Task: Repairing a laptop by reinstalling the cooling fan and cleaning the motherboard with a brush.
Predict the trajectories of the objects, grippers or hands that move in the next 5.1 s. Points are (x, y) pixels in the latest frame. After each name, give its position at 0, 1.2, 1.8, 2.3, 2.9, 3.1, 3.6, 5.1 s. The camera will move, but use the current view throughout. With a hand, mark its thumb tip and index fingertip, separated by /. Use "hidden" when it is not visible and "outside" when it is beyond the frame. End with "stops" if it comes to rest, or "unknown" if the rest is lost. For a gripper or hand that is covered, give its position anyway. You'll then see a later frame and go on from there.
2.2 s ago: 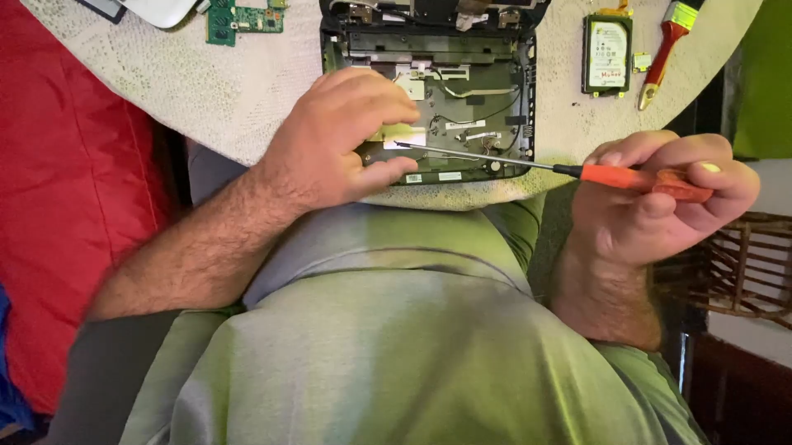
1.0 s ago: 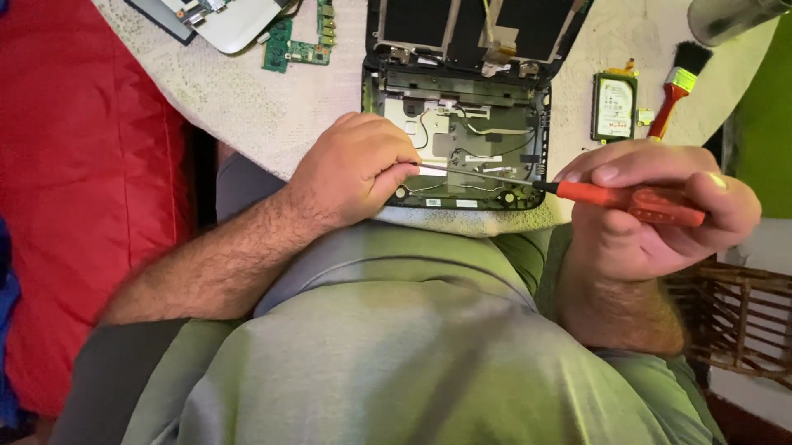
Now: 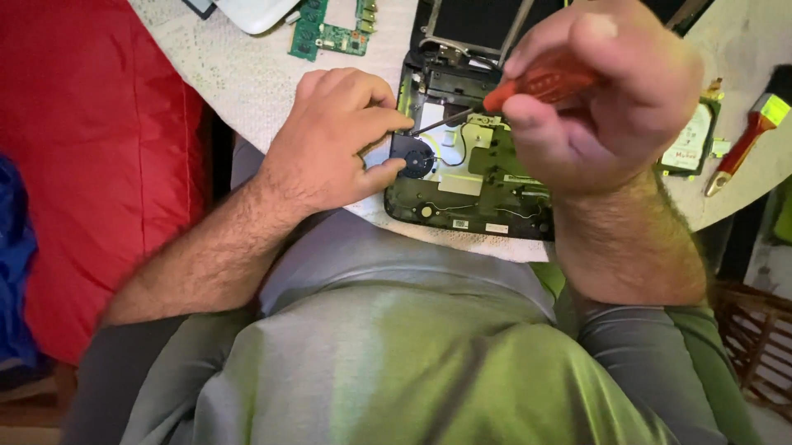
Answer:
red-handled screwdriver: (497, 99) (509, 106) (498, 117) (511, 126) (513, 135) (509, 130) (517, 117) (485, 123)
left hand: (399, 170)/(406, 127) (401, 164)/(402, 134) (400, 166)/(411, 125) (404, 144)/(410, 116) (406, 141)/(402, 137) (409, 142)/(400, 140) (407, 159)/(407, 117) (409, 155)/(404, 129)
right hand: (514, 98)/(584, 28) (517, 113)/(589, 52) (501, 127)/(558, 80) (527, 135)/(629, 99) (549, 140)/(651, 106) (541, 125)/(656, 88) (543, 114)/(653, 54) (499, 119)/(571, 78)

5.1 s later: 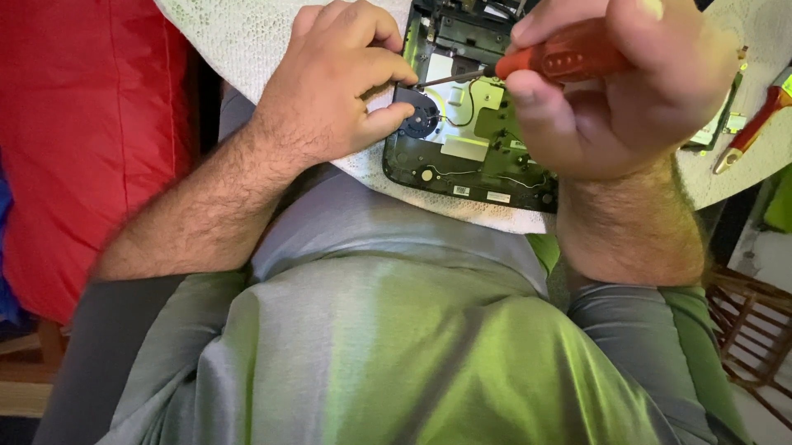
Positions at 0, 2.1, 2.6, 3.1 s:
red-handled screwdriver: (510, 66) (470, 55) (470, 41) (465, 50)
left hand: (413, 113)/(410, 83) (484, 95)/(460, 63) (450, 52)/(455, 63) (444, 61)/(460, 65)
right hand: (523, 66)/(628, 0) (462, 65)/(504, 19) (501, 45)/(506, 4) (491, 66)/(478, 20)

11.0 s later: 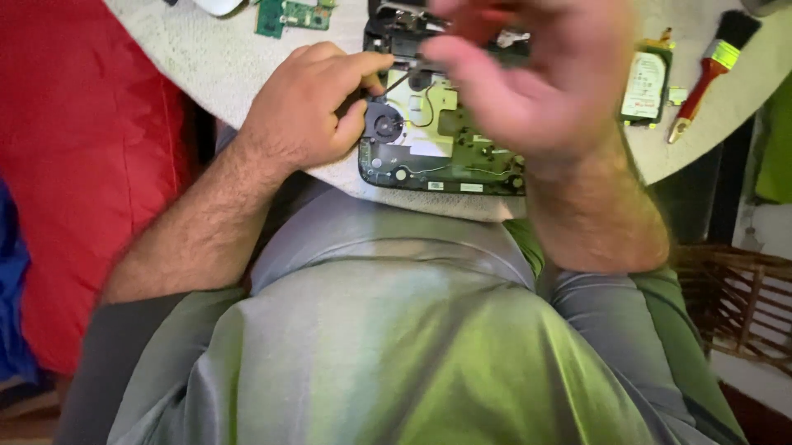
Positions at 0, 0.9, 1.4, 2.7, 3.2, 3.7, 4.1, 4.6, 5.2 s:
red-handled screwdriver: hidden outside (769, 176) (679, 172) (657, 178) (655, 176) (652, 172) (634, 171) (612, 177)
opened black laptop: (445, 105) (481, 95) (476, 106) (485, 106) stops
left hand: (357, 107)/(392, 60) (382, 172)/(400, 105) (384, 187)/(398, 116) (483, 130)/(470, 128) (472, 134)/(466, 135) (470, 136)/(462, 136) (468, 137)/(459, 138) (462, 141)/(443, 136) (416, 113)/(433, 99)

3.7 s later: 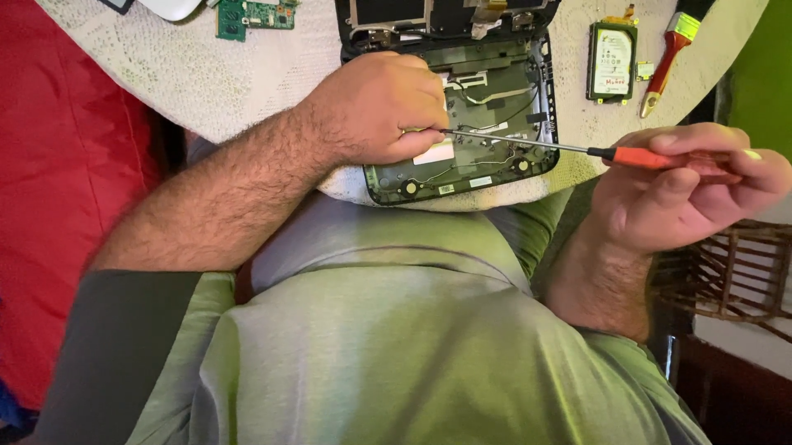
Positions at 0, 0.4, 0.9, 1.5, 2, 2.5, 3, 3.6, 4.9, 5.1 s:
red-handled screwdriver: (625, 156) (621, 152) (605, 153) (584, 160) (507, 160) (480, 151) (474, 149) (460, 147) (426, 140) (420, 140)
opened black laptop: (453, 101) (453, 101) (453, 101) (453, 101) (441, 102) (439, 103) (439, 103) (443, 103) (427, 113) (427, 114)
left hand: (443, 131)/(435, 132) (441, 133)/(432, 135) (435, 137)/(416, 134) (386, 113)/(402, 97) (352, 154)/(359, 142) (353, 154)/(351, 151) (358, 158)/(354, 150) (364, 160)/(368, 153) (381, 158)/(374, 160) (384, 157)/(372, 161)
right hand: (685, 172)/(734, 160) (683, 164)/(730, 154) (654, 176)/(734, 137) (629, 174)/(737, 149) (555, 173)/(627, 139) (529, 157)/(585, 126) (521, 159)/(573, 122) (503, 155)/(552, 110) (430, 137)/(458, 104) (431, 144)/(457, 87)

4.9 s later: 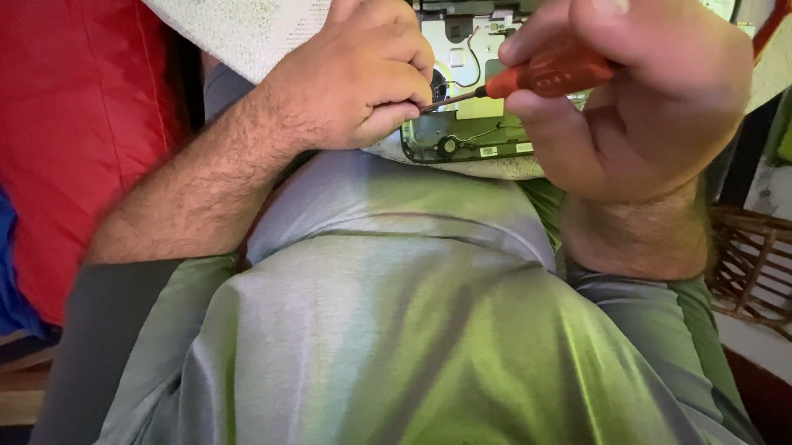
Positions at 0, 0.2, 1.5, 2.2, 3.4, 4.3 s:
red-handled screwdriver: (500, 85) (495, 83) (462, 54) (482, 65) (461, 90) (475, 69)
opened black laptop: (489, 56) (489, 56) (486, 63) (523, 66) stops
left hand: (426, 106)/(418, 108) (432, 105)/(415, 109) (439, 132)/(423, 85) (477, 110)/(461, 58) (459, 114)/(417, 79) (460, 112)/(453, 33)
right hand: (507, 81)/(552, 39) (505, 90)/(563, 12) (416, 98)/(486, 41) (448, 106)/(509, 31) (466, 125)/(497, 51) (486, 112)/(520, 27)

